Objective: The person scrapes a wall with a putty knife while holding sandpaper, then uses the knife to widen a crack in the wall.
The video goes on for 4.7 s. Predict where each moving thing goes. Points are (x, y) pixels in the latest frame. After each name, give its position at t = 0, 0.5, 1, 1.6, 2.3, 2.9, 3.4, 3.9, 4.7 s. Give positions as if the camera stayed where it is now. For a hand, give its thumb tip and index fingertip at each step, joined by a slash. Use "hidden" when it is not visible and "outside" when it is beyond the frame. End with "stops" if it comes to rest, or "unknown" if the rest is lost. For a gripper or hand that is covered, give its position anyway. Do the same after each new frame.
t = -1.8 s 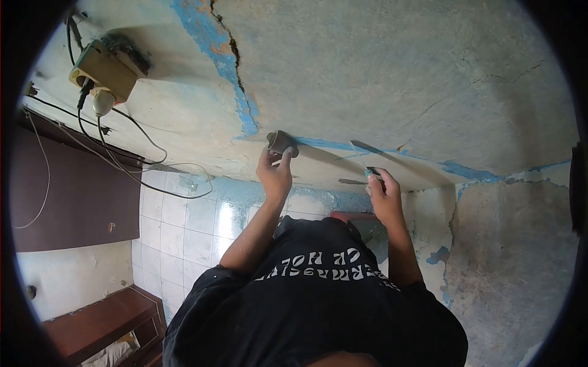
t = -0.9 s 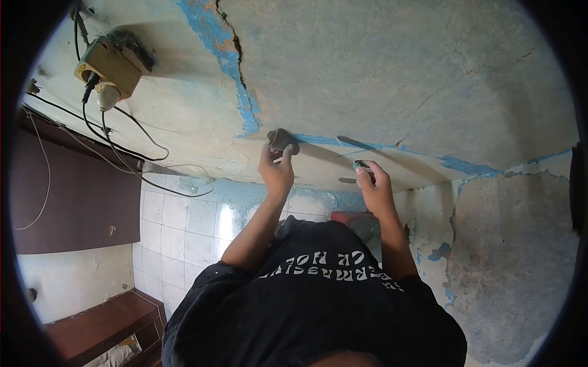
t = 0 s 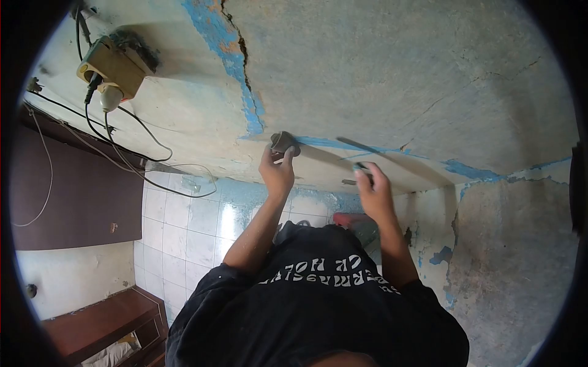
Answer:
folded gray sandpaper: (285, 143) (285, 144) (284, 143) (285, 143) (284, 143) (286, 144) (275, 142) stops
putty knife with green handle: (355, 163) (359, 167) (355, 165) (349, 164) (344, 162) (341, 160) (347, 161) (339, 160) (349, 161)
left hand: (291, 148)/(282, 142) (293, 150)/(282, 144) (292, 148)/(283, 146) (292, 149)/(283, 145) (292, 148)/(282, 144) (293, 150)/(283, 143) (282, 148)/(274, 146) stops
right hand: (357, 172)/(358, 166) (362, 175)/(361, 170) (358, 172)/(357, 169) (354, 174)/(352, 171) (348, 171)/(348, 166) (345, 169)/(344, 166) (346, 173)/(348, 169) (344, 169)/(345, 166) (352, 172)/(352, 169)

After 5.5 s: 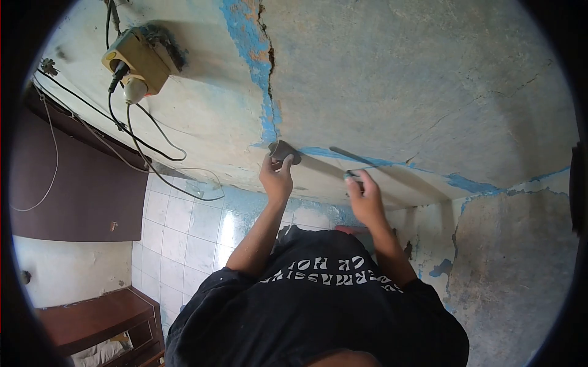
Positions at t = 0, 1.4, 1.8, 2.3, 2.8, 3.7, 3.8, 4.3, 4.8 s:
putty knife with green handle: (346, 171) (333, 169) (357, 172) (349, 173) (373, 180) (340, 171) (351, 173) (333, 172) (345, 173)
left hand: (290, 157)/(282, 154) (291, 157)/(283, 156) (292, 156)/(283, 155) (293, 157)/(284, 155) (301, 163)/(293, 162) (292, 165)/(285, 162) stops
right hand: (348, 180)/(351, 176) (334, 175)/(337, 171) (358, 181)/(359, 179) (353, 182)/(355, 177) (376, 191)/(373, 185) (345, 181)/(346, 178) (352, 182)/(351, 181) (338, 181)/(340, 176) (343, 182)/(344, 179)

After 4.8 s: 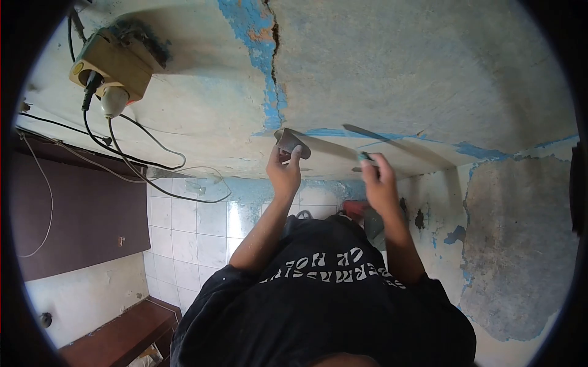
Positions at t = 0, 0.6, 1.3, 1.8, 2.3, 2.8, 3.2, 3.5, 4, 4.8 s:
folded gray sandpaper: (292, 142) (287, 142) (287, 139) (271, 139) stops
putty knife with green handle: (359, 152) (350, 154) (330, 149) (345, 152) (315, 147) (348, 153) (342, 152) (332, 151) (345, 151) (339, 150)
left hand: (298, 148)/(291, 146) (294, 147)/(287, 145) (294, 143)/(286, 143) (277, 143)/(268, 140) (279, 142)/(270, 139) (278, 143)/(269, 139) (277, 143)/(268, 139) (276, 143)/(266, 137) stops
right hand: (359, 162)/(358, 159) (355, 161)/(357, 158) (338, 157)/(342, 154) (349, 160)/(351, 155) (322, 152)/(324, 149) (353, 162)/(354, 158) (340, 159)/(341, 155) (335, 159)/(336, 157) (342, 158)/(344, 155) (345, 158)/(347, 154)

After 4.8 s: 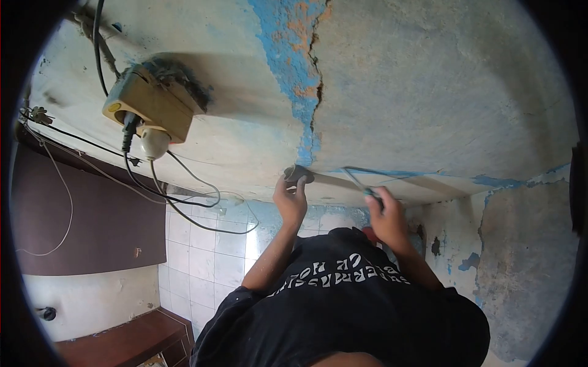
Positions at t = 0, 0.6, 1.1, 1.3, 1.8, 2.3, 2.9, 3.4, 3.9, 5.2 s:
putty knife with green handle: (365, 189) (363, 189) (364, 189) (367, 188) (362, 190) (365, 190) (367, 190) (367, 191) (356, 188) (344, 190)
right hand: (371, 197)/(372, 192) (368, 199)/(370, 192) (369, 198)/(372, 194) (371, 197)/(373, 190) (364, 198)/(367, 194) (368, 199)/(373, 193) (369, 197)/(372, 193) (369, 199)/(372, 195) (360, 195)/(364, 189) (351, 197)/(354, 194)

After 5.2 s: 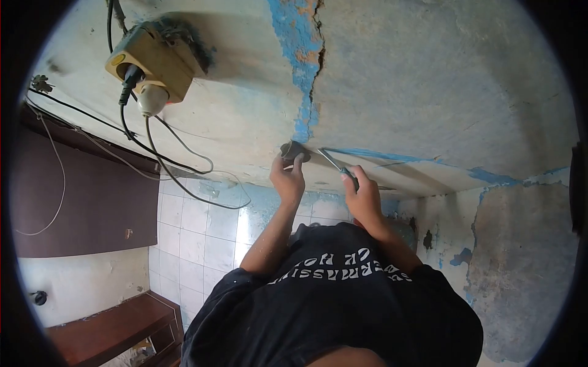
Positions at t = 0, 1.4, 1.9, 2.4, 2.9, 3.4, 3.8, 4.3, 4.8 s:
folded gray sandpaper: (294, 151) (295, 152) (295, 152) (296, 153) (342, 161) (373, 161) (373, 164) (360, 170) (333, 161)
putty knife with green handle: (340, 169) (355, 167) (345, 167) (360, 170) (409, 189) (428, 192) (429, 184) (419, 182) (387, 169)
left hand: (300, 157)/(291, 150) (299, 157)/(290, 151) (302, 157)/(292, 151) (304, 158)/(294, 154) (349, 163)/(344, 163) (377, 163)/(369, 159) (379, 166)/(368, 162) (365, 171)/(357, 170) (338, 162)/(330, 160)
right hand: (346, 176)/(350, 174) (358, 175)/(360, 169) (350, 174)/(353, 166) (365, 178)/(367, 171) (415, 197)/(415, 187) (433, 201)/(433, 190) (432, 196)/(433, 183) (425, 193)/(421, 182) (393, 178)/(391, 168)

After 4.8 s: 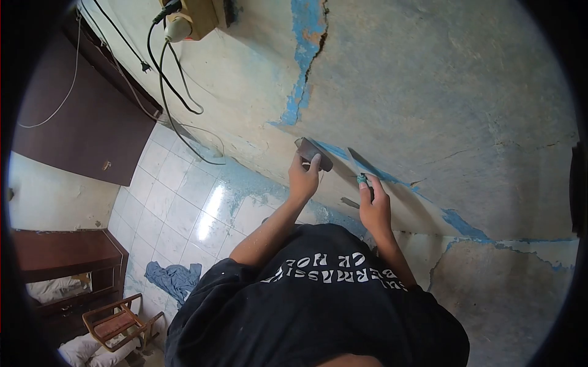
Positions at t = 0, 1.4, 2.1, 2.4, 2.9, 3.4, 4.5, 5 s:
folded gray sandpaper: (313, 153) (277, 134) stops
putty knife with green handle: (360, 175) (334, 166) (326, 162) (339, 169) (346, 171) stops
left hand: (318, 156)/(311, 151) (281, 139)/(275, 135) (282, 138)/(276, 132) (278, 136)/(271, 131) (278, 137)/(272, 129) (276, 137)/(270, 131) stops
right hand: (363, 185)/(365, 176) (337, 178)/(342, 168) (328, 172)/(333, 164) (338, 179)/(344, 171) (346, 179)/(352, 172) (344, 180)/(350, 170) (346, 180)/(354, 168) (347, 183)/(354, 172)

